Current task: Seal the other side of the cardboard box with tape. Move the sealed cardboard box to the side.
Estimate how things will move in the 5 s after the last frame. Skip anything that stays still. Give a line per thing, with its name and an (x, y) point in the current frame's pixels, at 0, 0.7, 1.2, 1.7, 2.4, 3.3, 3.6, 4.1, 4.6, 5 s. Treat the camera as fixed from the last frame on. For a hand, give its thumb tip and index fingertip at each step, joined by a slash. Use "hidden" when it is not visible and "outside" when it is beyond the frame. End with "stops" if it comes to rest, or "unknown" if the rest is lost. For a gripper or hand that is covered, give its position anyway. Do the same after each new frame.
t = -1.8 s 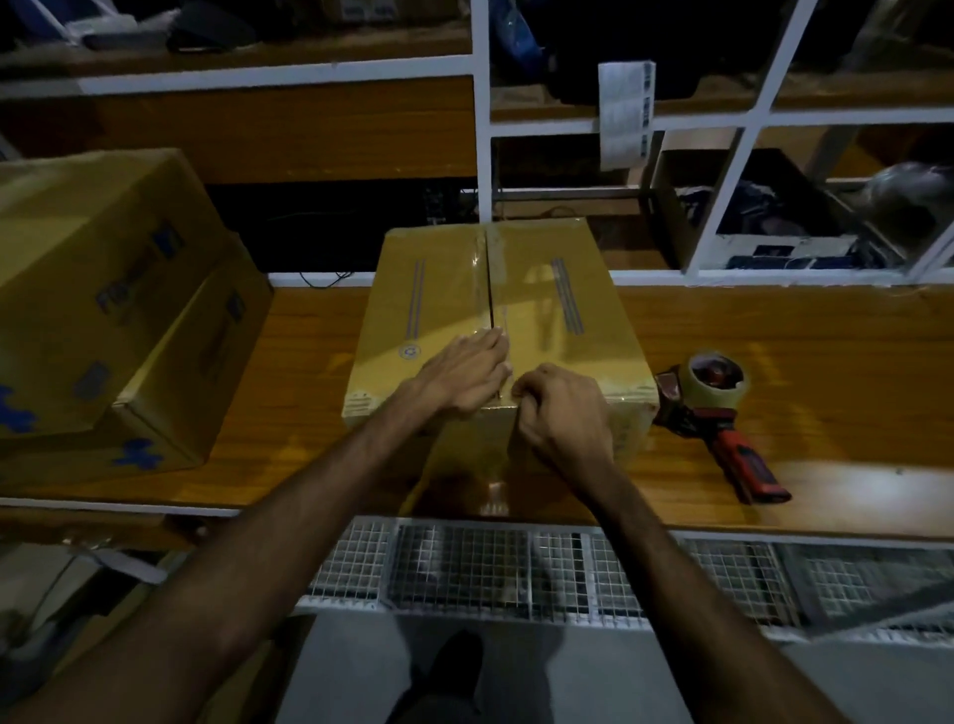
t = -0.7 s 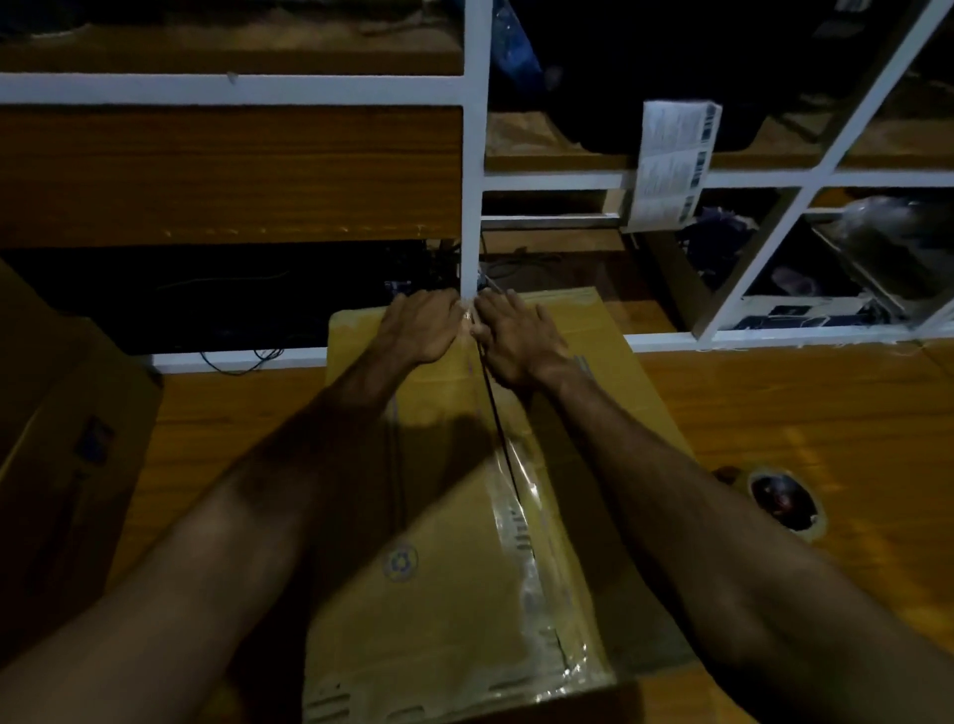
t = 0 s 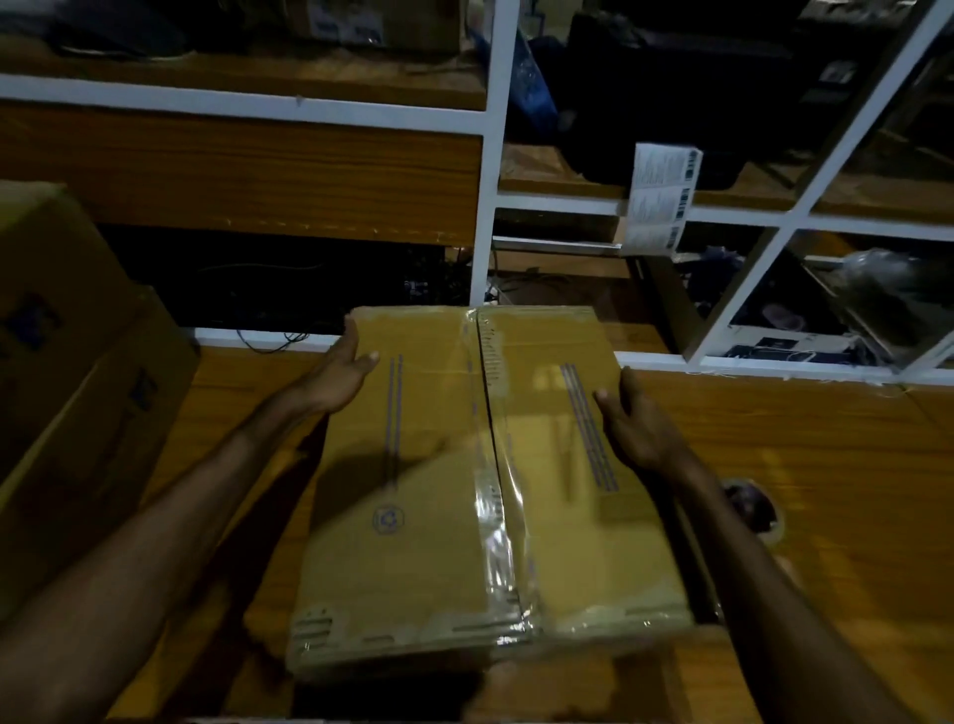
taped cardboard box with recycling mark: (489, 478) (512, 522) (499, 552) (645, 682) outside (943, 487) (929, 481) (907, 461) stops
left hand: (380, 350)/(350, 315) (314, 612)/(328, 602) (284, 709)/(306, 643) outside outside outside/(945, 598) outside outside outside outside
right hand: (595, 381)/(616, 372) (712, 605)/(693, 573) outside/(712, 632) outside outside outside outside outside outside (147, 478)/(155, 468)

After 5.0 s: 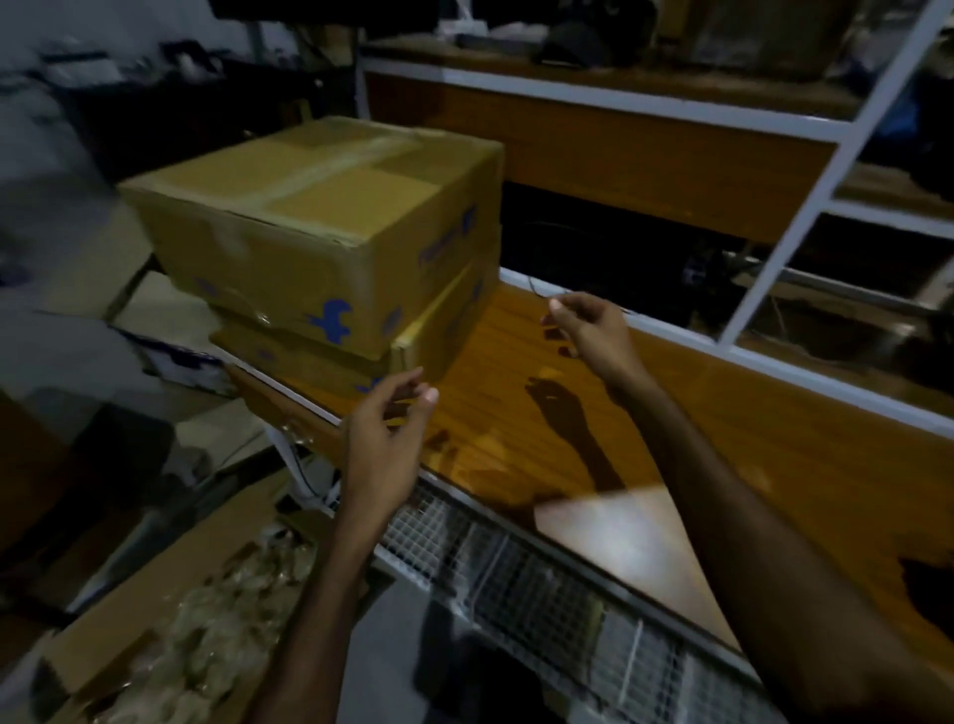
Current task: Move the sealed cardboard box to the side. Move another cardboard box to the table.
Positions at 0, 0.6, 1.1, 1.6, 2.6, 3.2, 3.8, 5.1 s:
Flipkart cardboard box with barcode sticker: (328, 224) (353, 222) (353, 231) (433, 286) (710, 473) (690, 452) stops
red tape dispenser with tape roll: (932, 594) (932, 594) (932, 594) (932, 594) (932, 594) outside outside (910, 356)
left hand: (430, 391)/(425, 368) (365, 275)/(362, 272) (311, 271)/(233, 266) (252, 271)/(221, 261) (570, 451)/(549, 410) (852, 580)/(838, 528) (922, 538)/(921, 523) (782, 394)/(802, 408)
right hand: (555, 308)/(548, 309) (493, 141)/(502, 145) (494, 165)/(525, 175) (617, 308)/(674, 331) outside outside outside (841, 418)/(870, 383)

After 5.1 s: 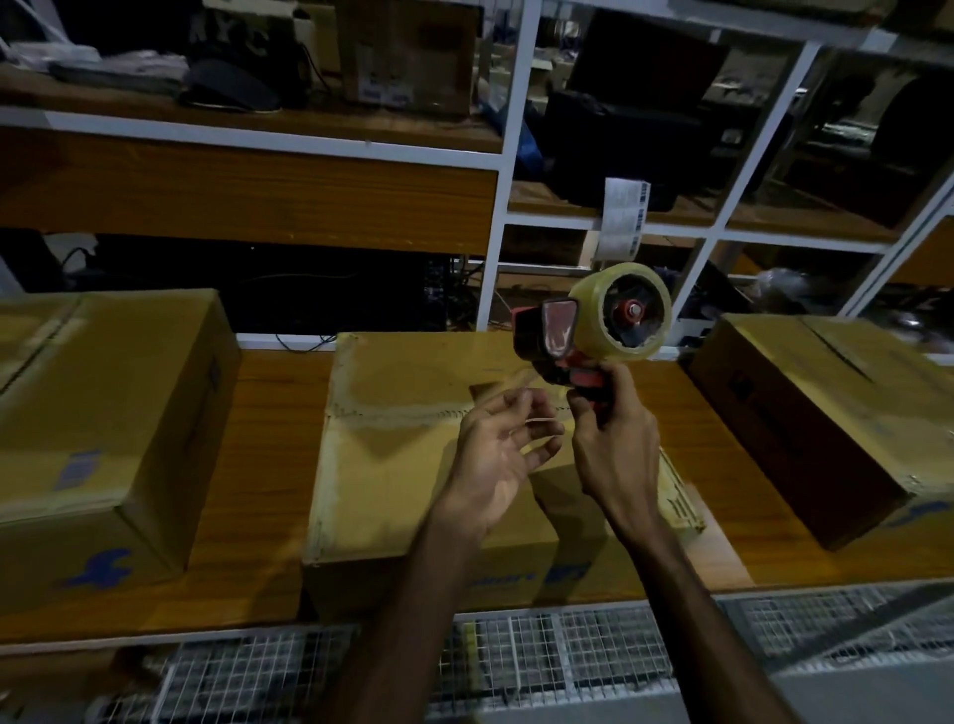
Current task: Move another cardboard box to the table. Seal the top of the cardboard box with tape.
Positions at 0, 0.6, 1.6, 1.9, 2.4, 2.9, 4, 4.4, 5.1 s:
red tape dispenser with tape roll: (596, 331) (602, 310) (443, 309) (460, 328) (476, 345) (471, 358) (387, 367) (459, 359) (533, 364)
left hand: (537, 398)/(553, 403) (516, 379)/(519, 382) (279, 398)/(286, 394) (270, 404)/(278, 405) (308, 420)/(313, 425) (316, 436)/(318, 434) (334, 420)/(357, 429) (330, 423)/(349, 430) (523, 435)/(464, 404)
right hand: (578, 397)/(585, 367) (576, 384)/(585, 348) (439, 375)/(428, 334) (454, 374)/(432, 339) (427, 377)/(438, 356) (445, 391)/(443, 374) (449, 393)/(431, 369) (545, 396)/(526, 360) (629, 402)/(620, 380)

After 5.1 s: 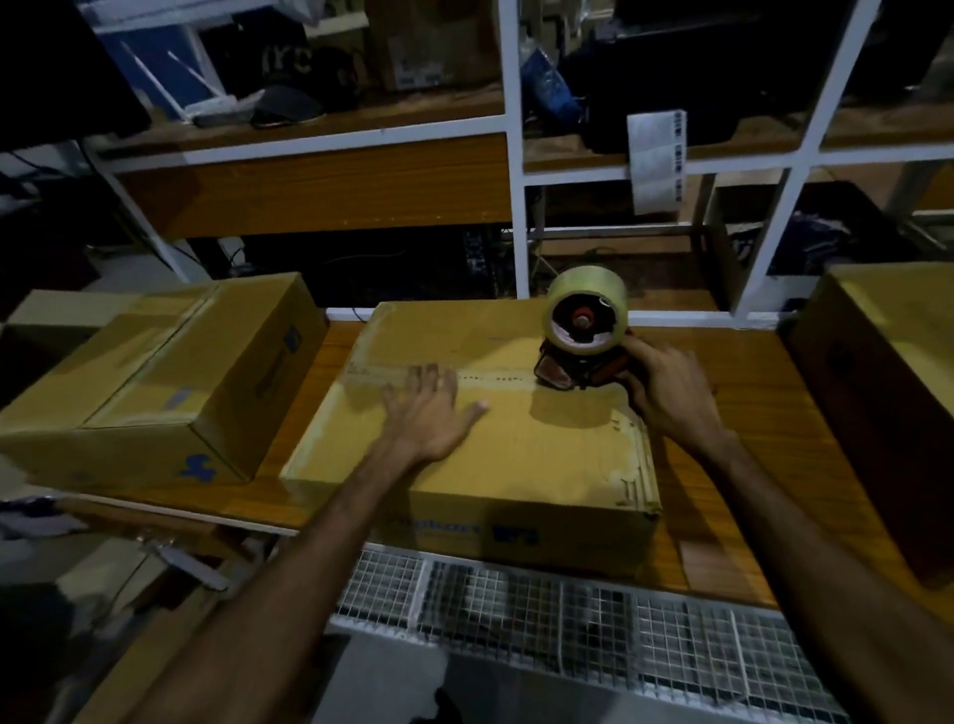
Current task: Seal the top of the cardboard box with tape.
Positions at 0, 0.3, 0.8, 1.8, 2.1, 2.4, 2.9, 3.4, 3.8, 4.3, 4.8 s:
red tape dispenser with tape roll: (581, 333) (586, 330) (585, 329) (644, 332) (668, 347) (636, 374) (612, 370) (675, 358) (675, 400) (672, 414) (673, 413)
left hand: (483, 396)/(448, 367) (624, 420)/(519, 374) (661, 416)/(540, 376) (590, 415)/(497, 369) (569, 411)/(485, 366) (568, 411)/(486, 363) (569, 413)/(489, 365) (565, 414)/(488, 365) (565, 409)/(559, 369) (569, 434)/(574, 385) (575, 462)/(548, 440)
right hand: (618, 370)/(609, 345) (622, 374)/(609, 348) (615, 372)/(607, 350) (688, 383)/(672, 346) (718, 397)/(703, 358) (694, 407)/(673, 367) (662, 409)/(649, 371) (722, 414)/(710, 372) (687, 440)/(692, 411) (681, 451)/(689, 421) (678, 443)/(690, 421)

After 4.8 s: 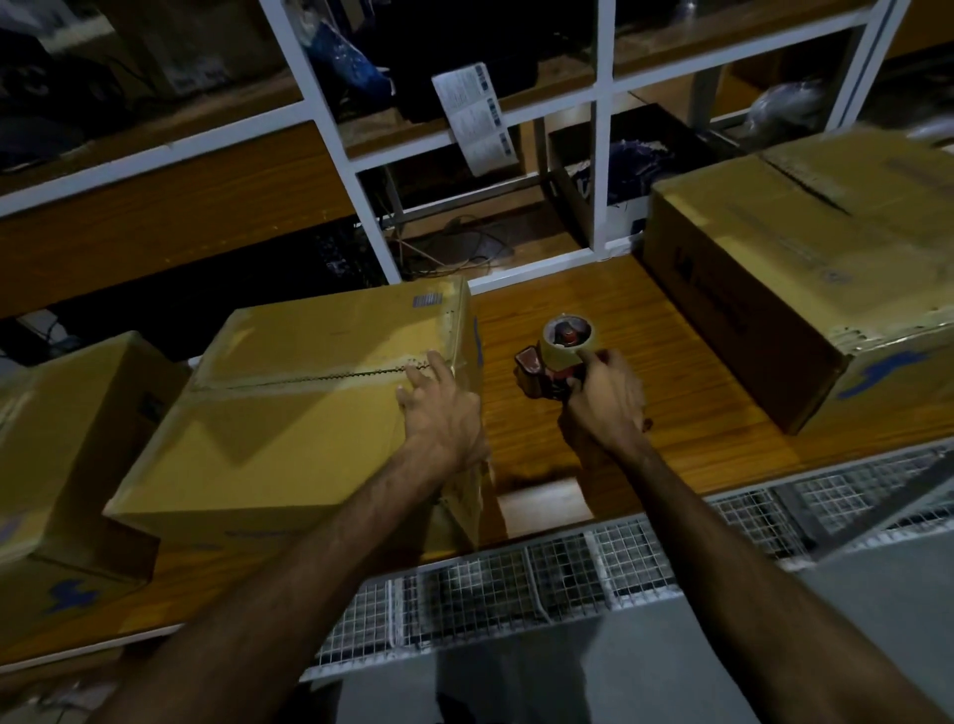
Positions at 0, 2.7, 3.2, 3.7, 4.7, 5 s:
Flipkart cardboard box with barcode sticker: (310, 415) (310, 415) (339, 405) (336, 414) (301, 428) (309, 425)
red tape dispenser with tape roll: (560, 358) (541, 377) stops
left hand: (484, 436)/(453, 423) (202, 402)/(223, 433) (206, 414)/(201, 443) (514, 437)/(436, 390) (201, 557)/(227, 476) (293, 525)/(302, 455)
right hand: (572, 384)/(578, 360) (271, 388)/(306, 364) (418, 307)/(440, 314) (428, 289)/(446, 300) (428, 440)/(453, 410) (451, 437)/(455, 432)

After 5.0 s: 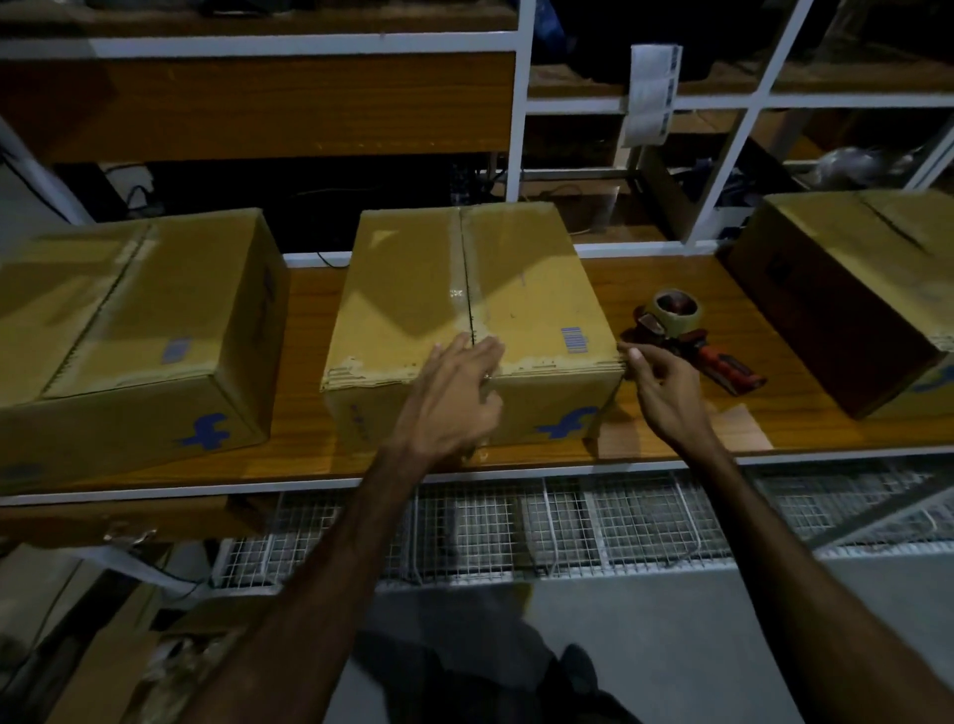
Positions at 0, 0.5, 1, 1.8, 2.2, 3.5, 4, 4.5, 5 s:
red tape dispenser with tape roll: (678, 334) (674, 328) (676, 320) (690, 197) (646, 165) (394, 262) (397, 306) (404, 316) (407, 314)
left hand: (489, 392)/(500, 336) (623, 330)/(614, 303) (618, 321)/(614, 302) (626, 252)/(629, 276) (563, 240)/(595, 248) (278, 364)/(265, 372) (306, 398)/(302, 410) (333, 406)/(326, 424) (341, 425)/(318, 380)
right hand: (631, 348)/(620, 349) (693, 355)/(694, 334) (686, 350)/(682, 328) (670, 260)/(680, 229) (622, 241)/(630, 206) (444, 346)/(413, 297) (443, 361)/(416, 330) (448, 370)/(426, 343) (444, 369)/(428, 339)

